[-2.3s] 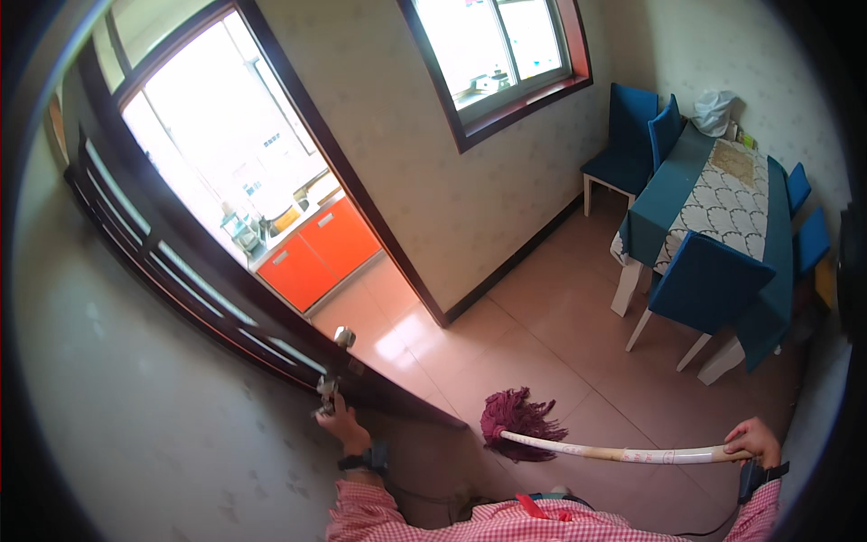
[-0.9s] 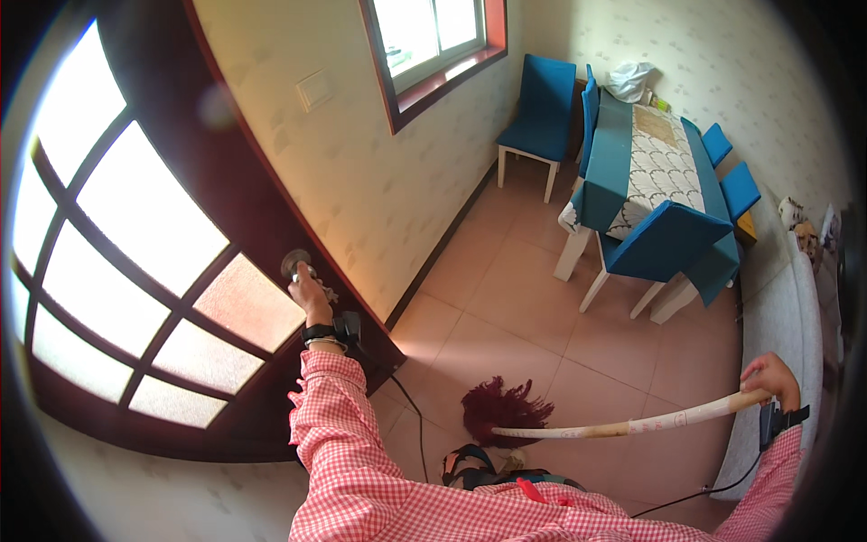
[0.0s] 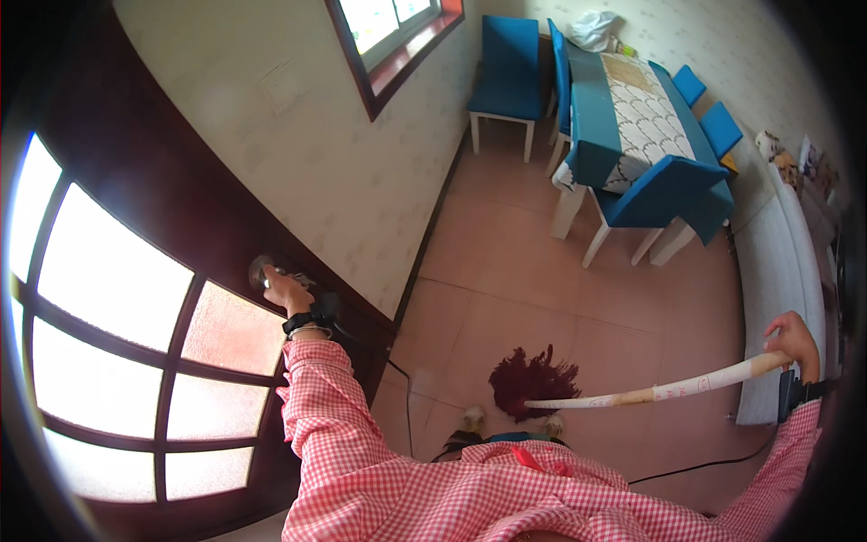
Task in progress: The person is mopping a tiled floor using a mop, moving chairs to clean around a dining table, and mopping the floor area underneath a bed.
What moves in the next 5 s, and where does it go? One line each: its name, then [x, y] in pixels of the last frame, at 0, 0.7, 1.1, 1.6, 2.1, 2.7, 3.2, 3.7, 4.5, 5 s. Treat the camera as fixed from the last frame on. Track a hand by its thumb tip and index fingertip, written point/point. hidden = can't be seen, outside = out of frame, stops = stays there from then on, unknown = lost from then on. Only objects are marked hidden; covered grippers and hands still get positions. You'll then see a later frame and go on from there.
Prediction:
maroon string mop with wooden handle: [616, 400] [663, 435] [660, 448] [633, 441] [639, 430] [663, 417] [692, 379] [727, 342] [738, 294] [742, 257]
dark wooden door with glass panes: [169, 346] [357, 320] [393, 340] [193, 280] [723, 203] stops
left hand: [268, 258]/[284, 268] [301, 226]/[297, 232] [322, 219]/[309, 219] [299, 250]/[285, 237] [560, 406]/[554, 408] [616, 400]/[618, 416] [647, 389]/[642, 385] [690, 357]/[686, 362] [730, 341]/[722, 348] [729, 280]/[720, 275]
right hand: [769, 346]/[772, 335] [760, 438]/[764, 433] [752, 462]/[757, 458] [764, 457]/[769, 452] [773, 424]/[776, 423] [762, 400]/[764, 396] [772, 348]/[772, 355] [803, 373]/[803, 379] [810, 377]/[807, 375] [802, 307]/[796, 309]

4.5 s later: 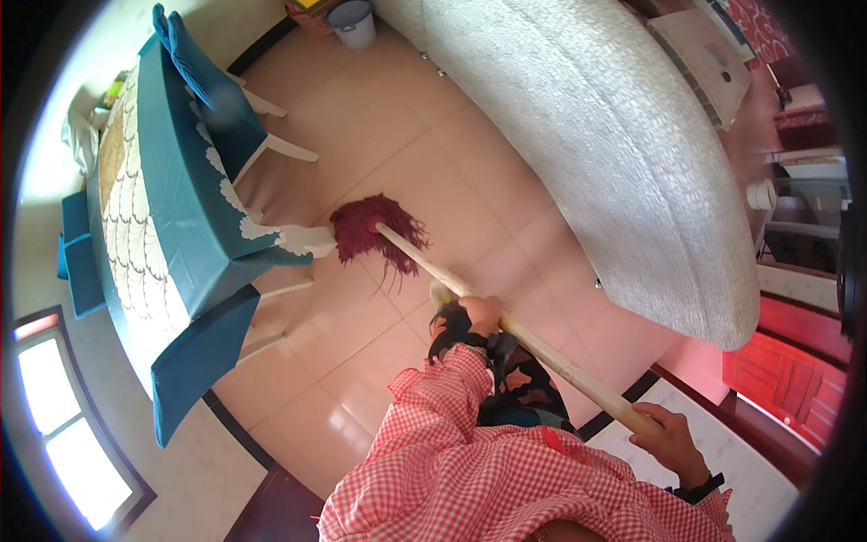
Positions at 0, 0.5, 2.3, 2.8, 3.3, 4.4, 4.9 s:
maroon string mop with wooden handle: [454, 283] [443, 194] [404, 130] [490, 93] [487, 66] [385, 28] [454, 21]
left hand: [524, 291]/[524, 294] [467, 214]/[450, 216] [420, 167]/[418, 163] [550, 136]/[542, 132] [520, 89]/[506, 101] [417, 70]/[422, 75] [494, 49]/[486, 65]
right hand: [638, 441]/[646, 413] [592, 285]/[592, 264] [511, 52]/[488, 52] [677, 17]/[660, 8] [660, 27]/[652, 30] outside outside

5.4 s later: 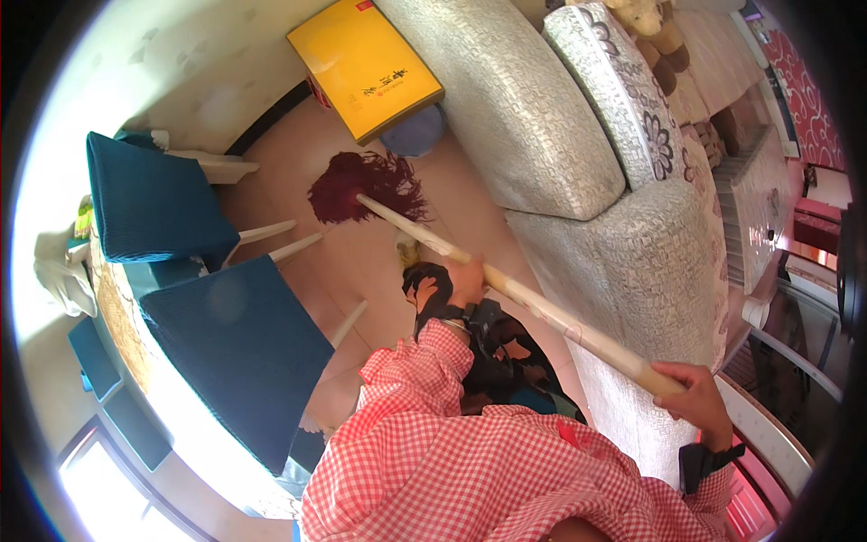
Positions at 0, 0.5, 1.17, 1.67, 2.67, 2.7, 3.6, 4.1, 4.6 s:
maroon string mop with wooden handle: [452, 252] [313, 189] [248, 170] [267, 138] [326, 166] [330, 168] [509, 327] [448, 291] [491, 327]
left hand: [473, 250]/[453, 250] [350, 192]/[343, 201] [263, 182]/[269, 187] [318, 150]/[319, 157] [363, 172]/[356, 176] [368, 172]/[361, 176] [541, 329]/[536, 331] [474, 286]/[468, 286] [502, 315]/[501, 317]
right hand: [655, 402]/[654, 366] [525, 243]/[513, 211] [323, 110]/[321, 104] [417, 13]/[411, 13] [501, 336]/[508, 302] [504, 343]/[512, 308] [631, 521]/[640, 498] [609, 488]/[614, 460] [608, 497]/[616, 473]

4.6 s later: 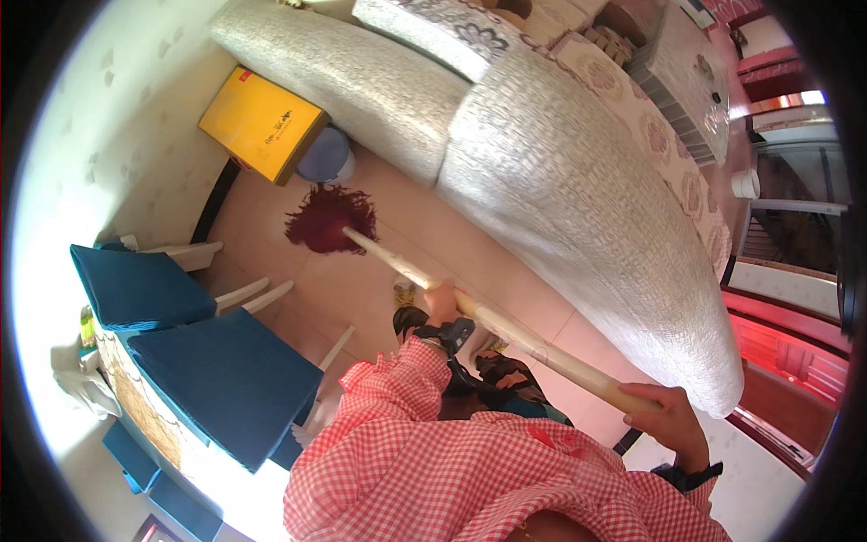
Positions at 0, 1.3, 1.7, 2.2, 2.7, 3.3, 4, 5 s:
maroon string mop with wooden handle: [423, 279] [479, 327] [433, 336] [543, 353] [623, 398] [559, 433] [574, 453] [659, 442]
left hand: [453, 276]/[455, 279] [509, 316]/[496, 318] [451, 316]/[448, 317] [548, 340]/[535, 340] [627, 392]/[611, 390] [571, 407]/[568, 404] [573, 426]/[572, 427] [663, 428]/[659, 427]
right hand: [628, 418]/[627, 387] [664, 448]/[660, 418] [629, 429]/[620, 397] [664, 459]/[660, 439] [677, 505]/[681, 491] [660, 509]/[660, 486] [669, 501]/[667, 484] [713, 498]/[713, 491]

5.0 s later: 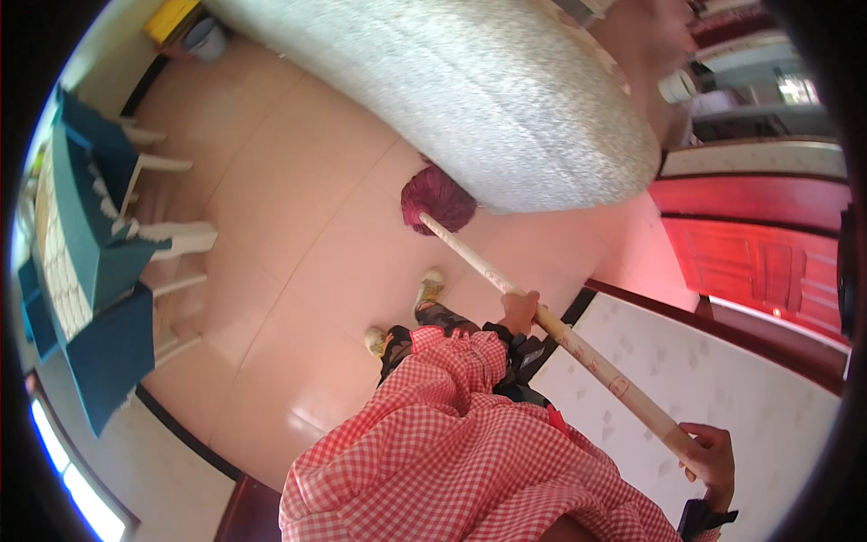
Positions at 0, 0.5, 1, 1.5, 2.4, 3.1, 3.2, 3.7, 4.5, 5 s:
maroon string mop with wooden handle: [507, 287] [346, 331] [326, 448] [375, 463] [491, 255] [427, 380] [420, 411] [449, 462] [459, 350] [488, 294]
left hand: [534, 289]/[529, 291] [383, 296]/[387, 296] [337, 415]/[344, 409] [384, 421]/[388, 419] [513, 232]/[515, 234] [432, 331]/[437, 327] [419, 364]/[422, 357] [437, 427]/[437, 419] [462, 306]/[463, 305] [495, 250]/[499, 253]
right hand: [681, 445]/[679, 430] [583, 415]/[574, 379] [350, 484]/[335, 456] [388, 494]/[370, 480] [722, 294]/[722, 282] [596, 292]/[593, 288] [536, 357]/[537, 351] [466, 480]/[459, 479] [613, 289]/[601, 272] [677, 237]/[670, 220]

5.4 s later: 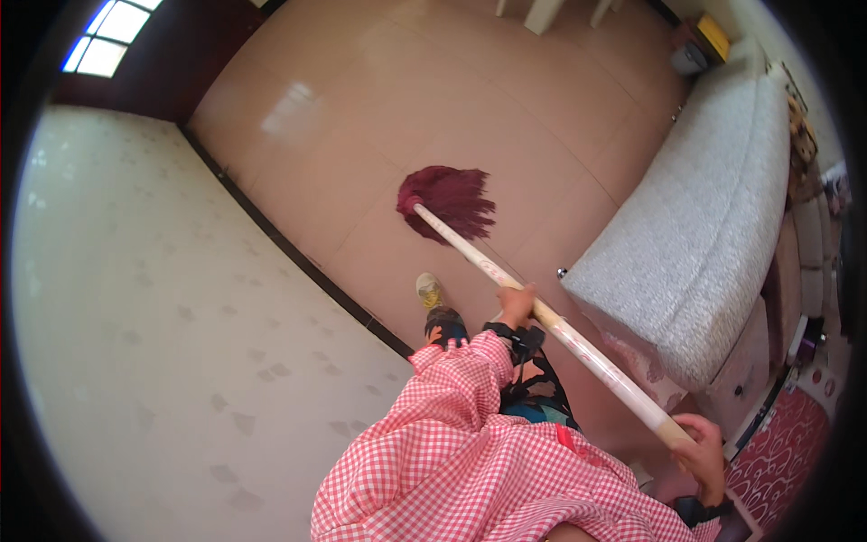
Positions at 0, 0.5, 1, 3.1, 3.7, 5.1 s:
maroon string mop with wooden handle: [507, 282] [285, 180] [294, 229] [492, 414] [521, 445] [573, 452]
left hand: [534, 281]/[514, 287] [352, 222]/[367, 227] [326, 229]/[343, 230] [512, 369]/[511, 368] [528, 402]/[531, 401] [581, 418]/[577, 416]
right hand: [670, 441]/[672, 422] [387, 232]/[388, 209] [397, 316]/[394, 275] [617, 526]/[618, 506] [645, 519]/[640, 506] [649, 527]/[654, 509]

